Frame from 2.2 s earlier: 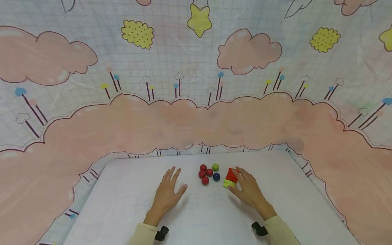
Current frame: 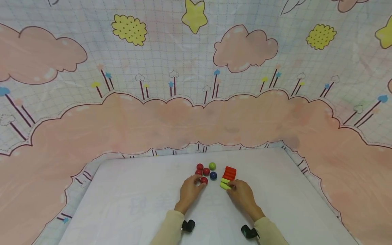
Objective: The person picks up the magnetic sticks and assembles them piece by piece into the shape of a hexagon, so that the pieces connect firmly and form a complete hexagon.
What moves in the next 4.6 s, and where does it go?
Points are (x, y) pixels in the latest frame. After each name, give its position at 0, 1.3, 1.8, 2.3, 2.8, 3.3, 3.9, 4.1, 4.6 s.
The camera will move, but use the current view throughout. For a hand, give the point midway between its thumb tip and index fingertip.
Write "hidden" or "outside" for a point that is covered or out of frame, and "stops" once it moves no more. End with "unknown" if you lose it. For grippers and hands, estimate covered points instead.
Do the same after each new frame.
red magnetic ball: (204, 181) (199, 184) (192, 190) (190, 191) (187, 196) (184, 198) stops
yellow-green magnetic stick: (225, 186) (216, 184) (207, 188) (201, 190) (198, 192) (195, 195) stops
left hand: (200, 181) (195, 184) (188, 188) (186, 190) (190, 194) (190, 196) stops
right hand: (223, 189) (214, 185) (205, 187) (199, 189) (197, 191) (203, 182) (210, 166) stops

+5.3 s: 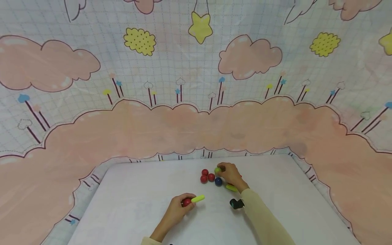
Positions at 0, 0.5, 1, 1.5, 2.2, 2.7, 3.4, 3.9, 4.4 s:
yellow-green magnetic stick: (198, 199) (199, 198) (198, 198) (199, 196) (200, 195) (200, 197) (195, 203) (193, 204) (192, 205)
green magnetic ball: (218, 171) (219, 171) (219, 176) (217, 181) (213, 190) (212, 193) (205, 199) (202, 200) (202, 201)
left hand: (192, 200) (193, 200) (192, 199) (193, 197) (194, 196) (196, 197) (200, 199) (198, 200) (197, 202)
right hand: (213, 170) (214, 170) (214, 174) (212, 180) (208, 191) (206, 193) (208, 197) (219, 195) (227, 194)

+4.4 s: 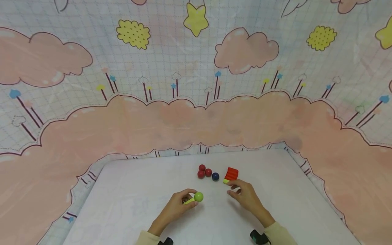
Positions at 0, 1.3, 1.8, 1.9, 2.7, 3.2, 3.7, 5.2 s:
yellow-green magnetic stick: (228, 182) (228, 182) (229, 183) (228, 183) (229, 182) (225, 182) (219, 185) (206, 197)
right hand: (223, 189) (228, 185) (228, 186) (228, 186) (228, 185) (224, 183) (219, 186) (206, 195)

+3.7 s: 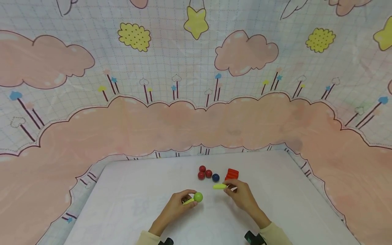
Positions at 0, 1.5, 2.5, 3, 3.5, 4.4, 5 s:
green magnetic ball: (198, 197) (196, 202) (189, 202) stops
yellow-green magnetic stick: (220, 186) (207, 198) (199, 200) stops
right hand: (219, 187) (206, 196) (209, 187) (214, 179) stops

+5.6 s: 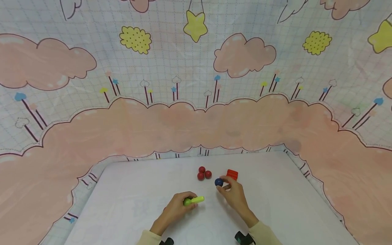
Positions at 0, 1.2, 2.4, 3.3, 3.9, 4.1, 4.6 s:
blue magnetic ball: (219, 182) (210, 196) (201, 197) stops
right hand: (214, 182) (205, 195) (200, 198) (212, 191) (222, 185) (224, 184) (228, 183)

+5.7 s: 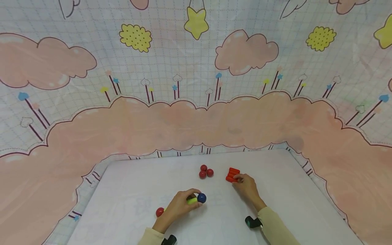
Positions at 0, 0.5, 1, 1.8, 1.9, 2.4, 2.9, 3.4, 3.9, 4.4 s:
red magnetic stick: (231, 180) (231, 181) (232, 182) (229, 182) (228, 182) (223, 186) (217, 190) (213, 192) (212, 195) (208, 196)
right hand: (230, 181) (230, 183) (231, 183) (229, 183) (228, 183) (223, 186) (218, 189) (213, 192) (211, 194) (208, 195)

